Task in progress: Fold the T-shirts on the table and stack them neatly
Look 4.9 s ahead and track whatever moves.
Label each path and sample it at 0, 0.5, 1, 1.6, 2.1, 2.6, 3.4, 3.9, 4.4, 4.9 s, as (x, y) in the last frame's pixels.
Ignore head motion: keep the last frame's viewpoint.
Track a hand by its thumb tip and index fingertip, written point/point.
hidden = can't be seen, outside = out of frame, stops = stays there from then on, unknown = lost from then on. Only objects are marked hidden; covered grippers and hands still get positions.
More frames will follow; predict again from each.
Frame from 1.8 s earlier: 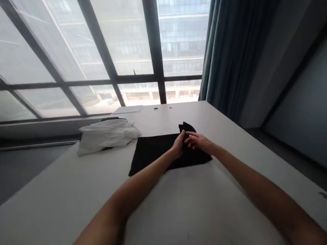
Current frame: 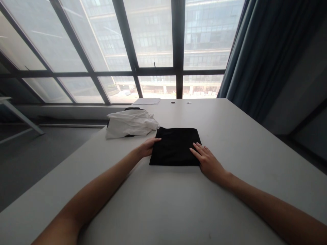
plain black T-shirt: (175, 146) (175, 146) (177, 146) (177, 147) (175, 147) (177, 146) (177, 144) (218, 119) (238, 125) (244, 123)
left hand: (163, 140)/(165, 137) (159, 135)/(157, 125) (171, 151)/(174, 142) (169, 138)/(169, 130) (170, 138)/(170, 131) (158, 137)/(155, 131) (165, 139)/(162, 136) (202, 112)/(197, 105) (225, 122)/(221, 116) (231, 118)/(222, 111)
right hand: (204, 160)/(189, 148) (206, 161)/(189, 149) (201, 164)/(189, 154) (190, 135)/(191, 129) (186, 153)/(183, 144) (203, 142)/(201, 138) (198, 145)/(194, 137) (242, 115)/(234, 110) (260, 129)/(264, 130) (262, 126)/(266, 126)

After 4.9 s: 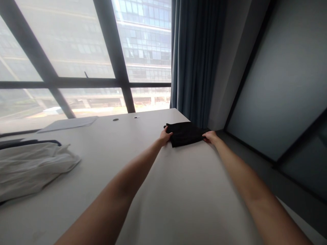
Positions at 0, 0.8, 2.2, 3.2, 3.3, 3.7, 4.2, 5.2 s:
left hand: (175, 131)/(168, 125) (171, 134)/(172, 129) (158, 143)/(159, 143) (159, 144)/(159, 144) (159, 144)/(159, 144) (154, 143)/(157, 138) (142, 154)/(148, 146) (126, 168)/(133, 159)
right hand: (200, 134)/(203, 133) (168, 149)/(169, 142) (193, 127)/(196, 124) (167, 132)/(166, 126) (166, 133)/(165, 127) (150, 134)/(150, 131) (163, 142)/(163, 136) (205, 133)/(207, 133)

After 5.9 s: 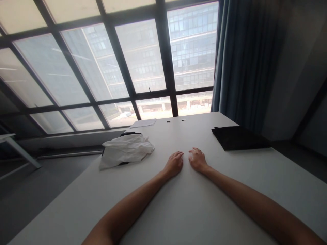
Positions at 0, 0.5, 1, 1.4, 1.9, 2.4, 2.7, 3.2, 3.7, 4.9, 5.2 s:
white T-shirt: (126, 149) (126, 149) (126, 149) (124, 150) (124, 150) (137, 149) (166, 154) (171, 154) (173, 156) (176, 161) (177, 162)
left hand: (182, 161)/(185, 155) (185, 162)/(185, 154) (182, 160)/(183, 154) (155, 148)/(149, 141) (146, 147)/(146, 144) (161, 147)/(163, 143) (184, 164)/(191, 159) (195, 181)/(198, 170) (169, 167)/(169, 160) (167, 165)/(171, 159) (167, 165)/(172, 159)
right hand: (191, 156)/(190, 152) (186, 161)/(184, 154) stops

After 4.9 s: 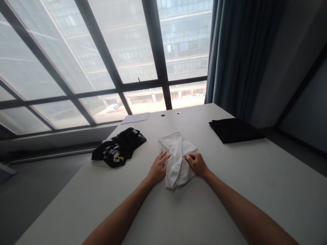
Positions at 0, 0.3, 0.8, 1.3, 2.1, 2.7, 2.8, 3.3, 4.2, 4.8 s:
left hand: (168, 163)/(171, 156) (167, 163)/(171, 155) (167, 162)/(171, 155) (164, 161)/(167, 155) (163, 158)/(166, 153) (173, 166)/(173, 155) (172, 164)/(174, 158) (177, 168)/(173, 155) (164, 159)/(164, 151) (153, 154)/(148, 149)
right hand: (187, 156)/(187, 163) (196, 149)/(193, 147) (193, 151)/(190, 147) (193, 152)/(190, 150) (194, 152)/(190, 150) (190, 153)/(189, 152) (189, 154)/(188, 153) (189, 159)/(186, 158) (188, 156)/(187, 151) (200, 146)/(200, 148)

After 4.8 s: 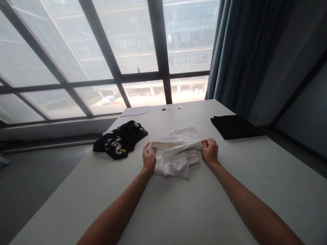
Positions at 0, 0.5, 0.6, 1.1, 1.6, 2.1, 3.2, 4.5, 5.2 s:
white T-shirt: (177, 152) (183, 151) (182, 151) (181, 150) (183, 148) (179, 147) (185, 135) (189, 147) (186, 160)
left hand: (155, 147)/(150, 143) (169, 155)/(172, 150) (170, 157)/(171, 147) (168, 156)/(165, 148) (168, 154)/(168, 146) (178, 166)/(181, 157) (182, 142)/(187, 140) (172, 130)/(172, 122) (175, 178)/(173, 163)
right hand: (202, 141)/(202, 143) (202, 142)/(201, 141) (193, 148)/(191, 144) (196, 143)/(195, 147) (215, 132)/(211, 135) (191, 140)/(192, 139) (222, 141)/(225, 140) (200, 159)/(199, 148) (202, 173)/(202, 162)

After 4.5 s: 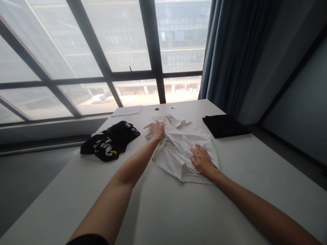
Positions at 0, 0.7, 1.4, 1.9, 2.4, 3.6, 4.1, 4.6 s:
white T-shirt: (181, 147) (179, 159) (179, 169) (179, 169) (176, 169) (179, 183) (176, 177) (177, 173)
left hand: (165, 130)/(165, 122) (167, 178)/(165, 163) (160, 172)/(163, 163) (149, 168)/(150, 159) (102, 185)/(92, 172) (142, 141)/(142, 139) (149, 140)/(146, 140) (149, 122)/(145, 114)
right hand: (192, 158)/(191, 148) (193, 172)/(194, 161) (223, 147)/(221, 142) (211, 155)/(209, 154) (244, 144)/(246, 143) (197, 136)/(197, 136) (193, 132)/(194, 131) (187, 114)/(188, 108)

